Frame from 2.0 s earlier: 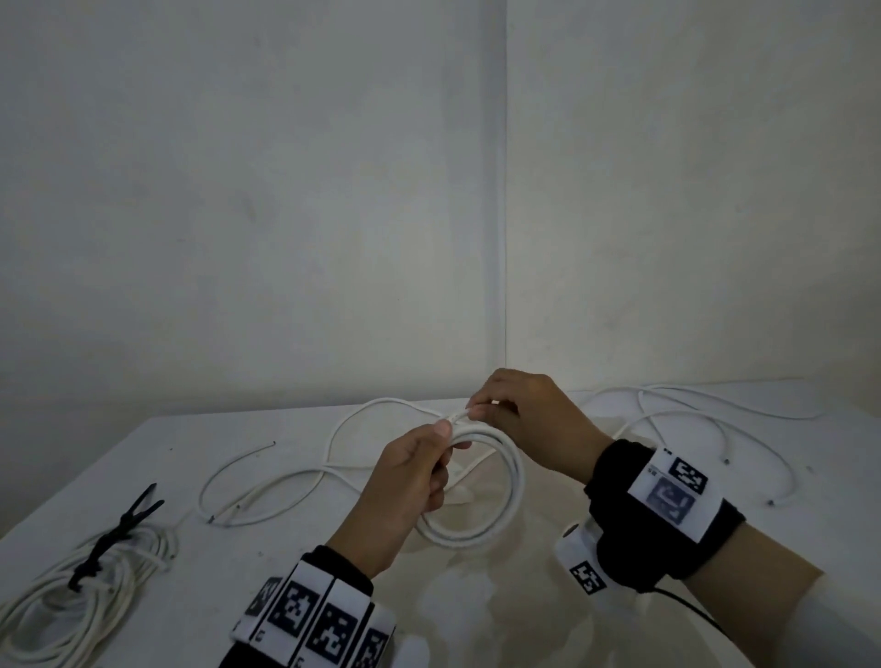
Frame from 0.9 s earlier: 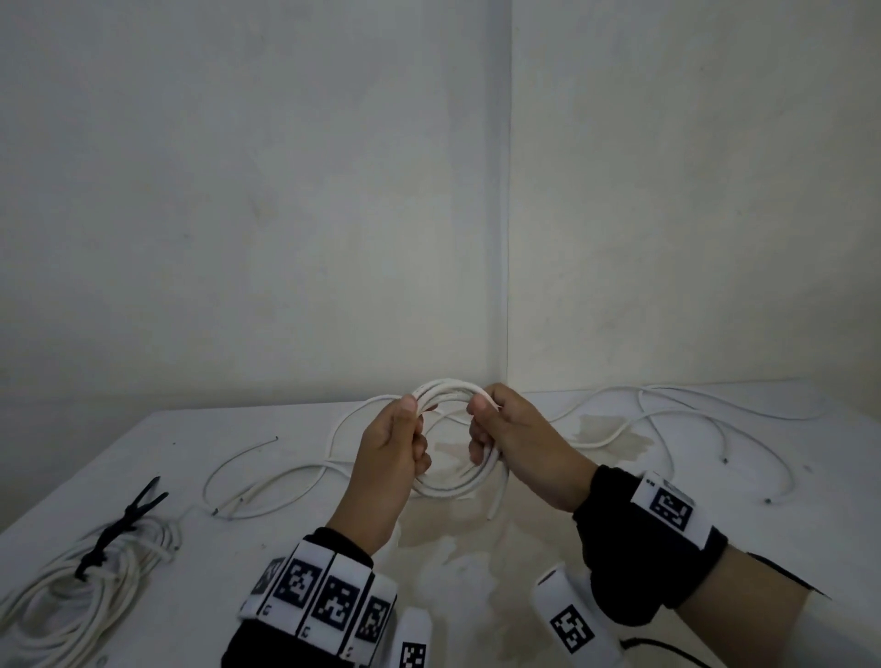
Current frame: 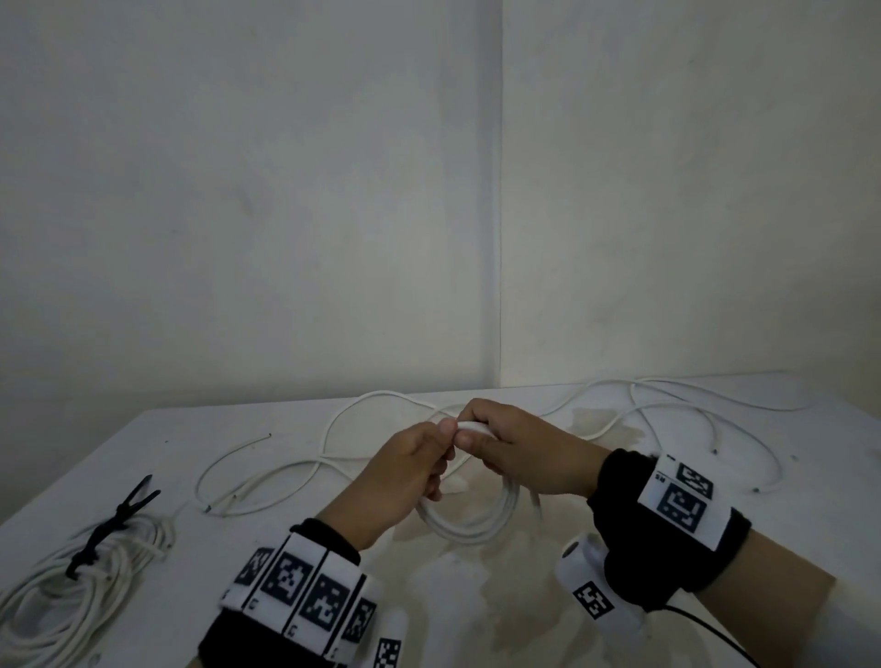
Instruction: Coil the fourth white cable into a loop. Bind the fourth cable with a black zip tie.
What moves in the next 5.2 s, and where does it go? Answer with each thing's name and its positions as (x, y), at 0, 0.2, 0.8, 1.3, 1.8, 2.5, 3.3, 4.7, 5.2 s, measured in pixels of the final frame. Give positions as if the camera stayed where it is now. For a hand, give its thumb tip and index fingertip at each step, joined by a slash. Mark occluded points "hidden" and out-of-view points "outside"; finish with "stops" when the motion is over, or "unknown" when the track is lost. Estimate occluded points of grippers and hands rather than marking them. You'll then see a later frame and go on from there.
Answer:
white cable: (468, 485) (453, 467) (447, 444) (451, 443) (469, 456) (631, 507) (655, 499) (506, 478) (513, 499)
black zip tie: hidden hidden hidden hidden hidden hidden (796, 568) (520, 461) (502, 429)
left hand: (452, 413)/(452, 454) (433, 401)/(434, 446) (415, 388)/(420, 428) (416, 386)/(424, 424) (440, 397)/(448, 435) (597, 424)/(613, 472) (623, 433)/(635, 475) (474, 416)/(499, 423) (480, 416)/(498, 425)
right hand: (447, 430)/(458, 443) (473, 413)/(461, 442) (458, 399)/(460, 430) (454, 443)/(457, 428) (466, 380)/(445, 412) (622, 418)/(632, 458) (781, 557)/(808, 554) (523, 468)/(512, 472) (498, 446)/(508, 447)

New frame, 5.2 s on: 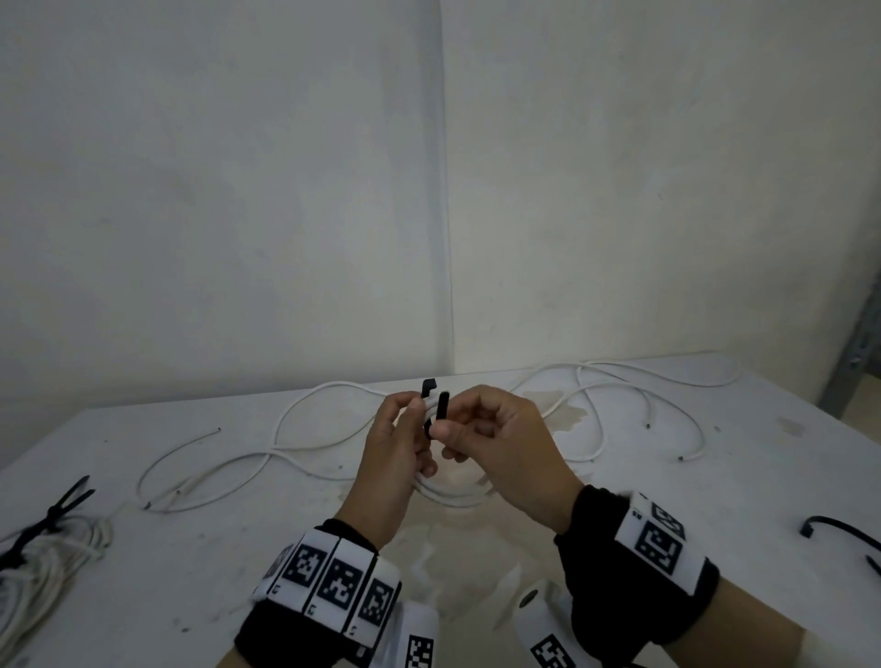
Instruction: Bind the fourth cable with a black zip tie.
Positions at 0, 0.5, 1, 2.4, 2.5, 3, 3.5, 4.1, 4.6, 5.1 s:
white cable: (449, 475) (448, 482) (440, 477) (436, 470) (438, 476) (448, 488) (458, 491) (455, 488) (400, 482) (300, 511)
black zip tie: (436, 409) (422, 406) (422, 405) (428, 431) (433, 436) (447, 424) (465, 390) (459, 372) (401, 386) (308, 415)
left hand: (418, 398)/(435, 406) (420, 384)/(436, 412) (406, 385)/(432, 405) (416, 406)/(431, 422) (424, 412)/(440, 428) (443, 416)/(453, 435) (456, 422)/(469, 434) (449, 406)/(456, 433) (375, 418)/(391, 427) (283, 471)/(285, 456)
right hand: (430, 425)/(437, 424) (432, 418)/(429, 437) (432, 414)/(434, 442) (428, 392)/(422, 407) (428, 395)/(425, 418) (438, 382)/(446, 413) (455, 350)/(459, 377) (436, 372)/(449, 394) (412, 411)/(415, 446) (314, 447)/(288, 431)

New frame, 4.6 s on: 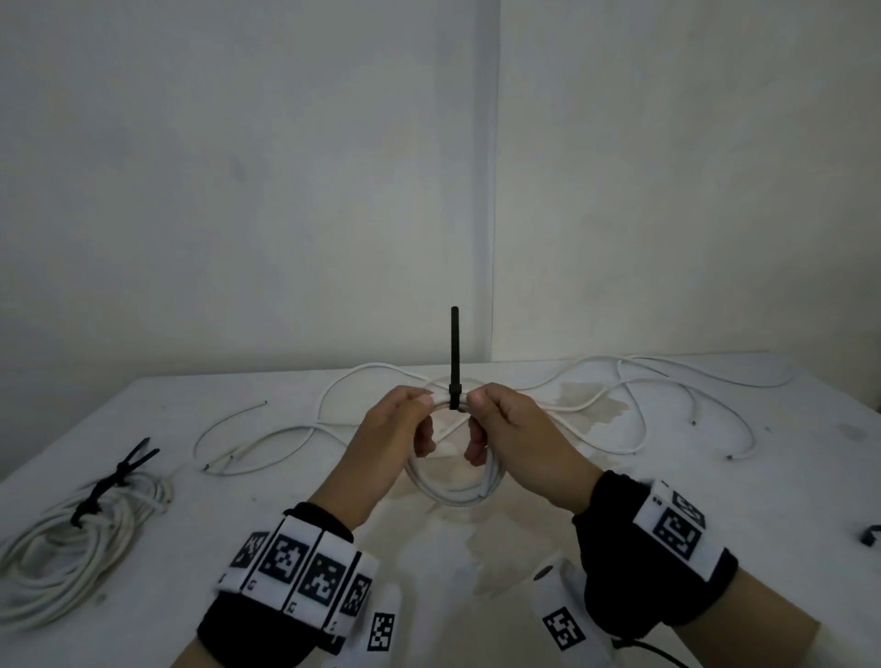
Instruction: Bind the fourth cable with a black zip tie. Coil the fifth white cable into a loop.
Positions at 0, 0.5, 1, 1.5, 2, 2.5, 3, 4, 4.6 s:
white cable: (454, 457) (346, 480) (174, 524) (9, 576) (26, 595) (39, 574) stops
black zip tie: (456, 365) (340, 393) (177, 433) (25, 491) (32, 508) (67, 481) stops
white cable: (589, 401) (589, 401) (589, 401) (589, 401) (589, 401) (589, 401) (590, 429) (520, 396) (512, 433)
left hand: (428, 394)/(444, 404) (340, 440)/(343, 425) (176, 481)/(187, 483) (1, 531)/(15, 542) (28, 538)/(19, 531) (260, 448)/(258, 432) (277, 443)/(285, 419) (338, 368)/(328, 394) (434, 380)/(448, 394)
right hand: (466, 390)/(469, 423) (371, 419)/(345, 402) (255, 464)/(272, 418) (278, 441)/(291, 422) (341, 453)/(360, 431) (404, 449)/(419, 422) (396, 463)/(400, 453) (505, 390)/(509, 398) (519, 451)/(522, 449)

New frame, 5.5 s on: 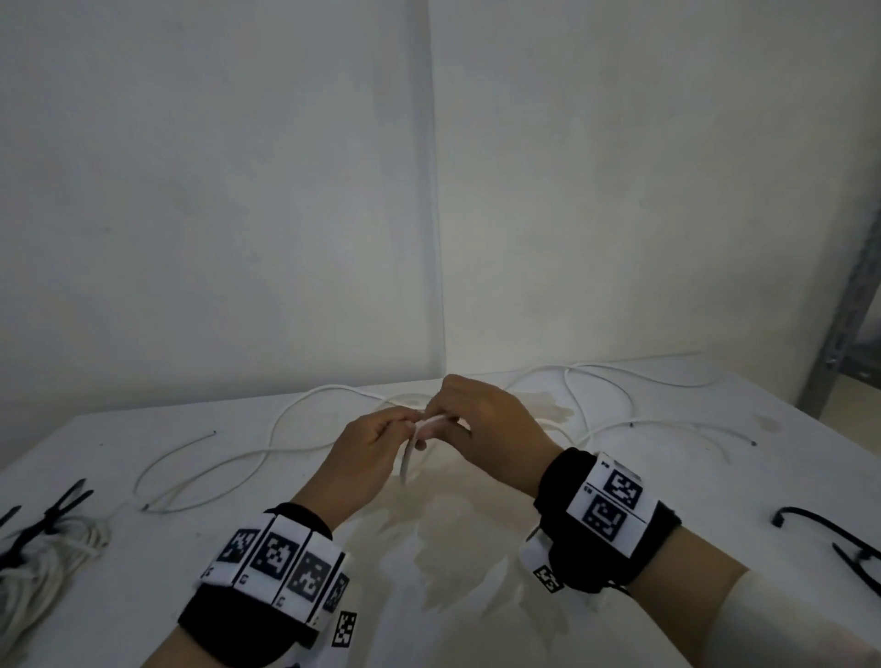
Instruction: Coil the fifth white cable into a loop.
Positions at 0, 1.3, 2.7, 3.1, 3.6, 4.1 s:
white cable: (544, 424) (434, 444) (434, 426) (429, 425) (427, 420) (424, 408)
left hand: (404, 414)/(431, 429) (390, 396)/(401, 416) (407, 423)/(393, 415) (400, 402)/(394, 408) (378, 393)/(401, 423) (376, 381)/(387, 406)
right hand: (414, 421)/(430, 424) (433, 377)/(435, 410) (428, 370)/(440, 398) (432, 371)/(442, 402) (443, 368)/(448, 399) (443, 362)/(443, 392)

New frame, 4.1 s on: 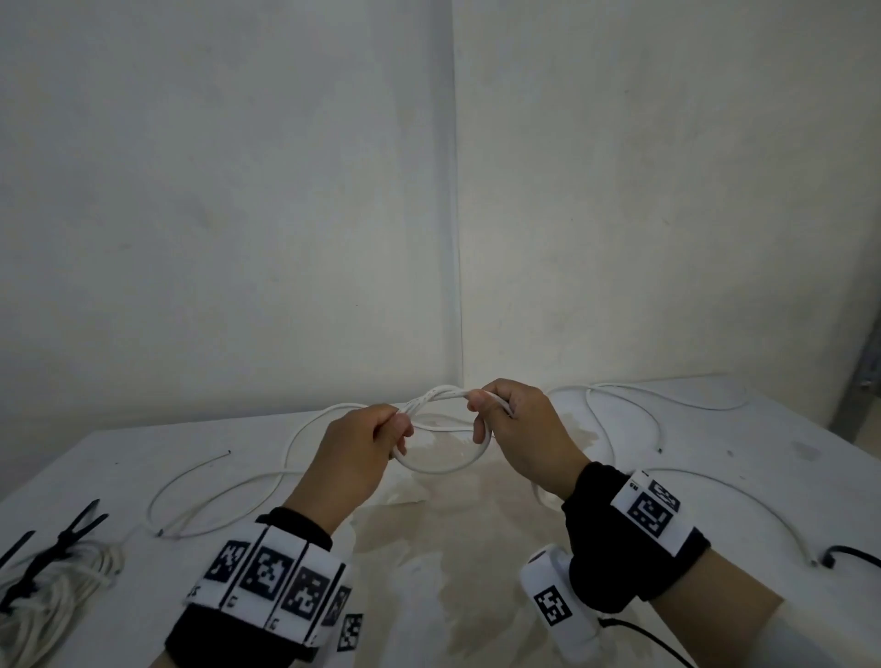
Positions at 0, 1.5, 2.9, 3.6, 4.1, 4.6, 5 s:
white cable: (446, 431) (399, 385) (423, 480) (426, 467) (448, 469) stops
left hand: (400, 407)/(413, 433) (329, 390)/(353, 397) (407, 438)/(433, 469) (387, 416)/(423, 440) (390, 448)/(404, 452) (430, 422)/(439, 451) (418, 413)/(437, 452)
right hand: (470, 387)/(469, 418) (517, 414)/(509, 411) (429, 409)/(446, 418) (433, 418)/(448, 443) (446, 418)/(467, 444) stops

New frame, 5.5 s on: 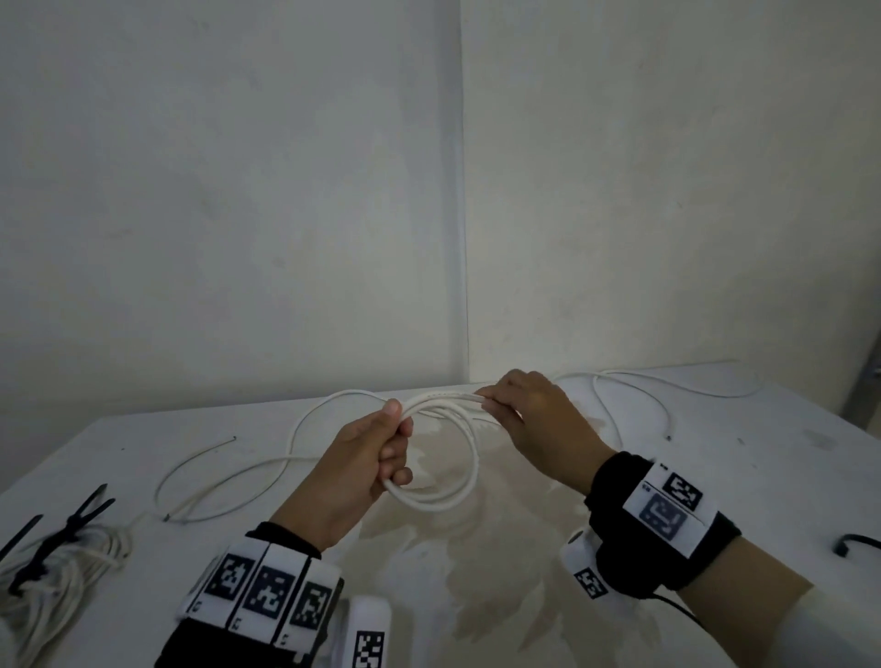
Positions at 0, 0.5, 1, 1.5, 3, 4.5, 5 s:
white cable: (434, 452) (433, 429) (433, 428) (429, 409) (446, 453) (450, 447) (446, 441)
left hand: (396, 395)/(415, 432) (386, 389)/(410, 419) (381, 384)/(406, 414) (373, 388)/(410, 405) (409, 384)/(419, 430) (410, 380)/(424, 425) (397, 400)/(432, 438)
right hand: (481, 398)/(478, 405) (460, 385)/(452, 415) (470, 386)/(463, 412) (462, 368)/(457, 402) (462, 381)/(457, 425) (480, 366)/(480, 396) (449, 391)/(465, 419)

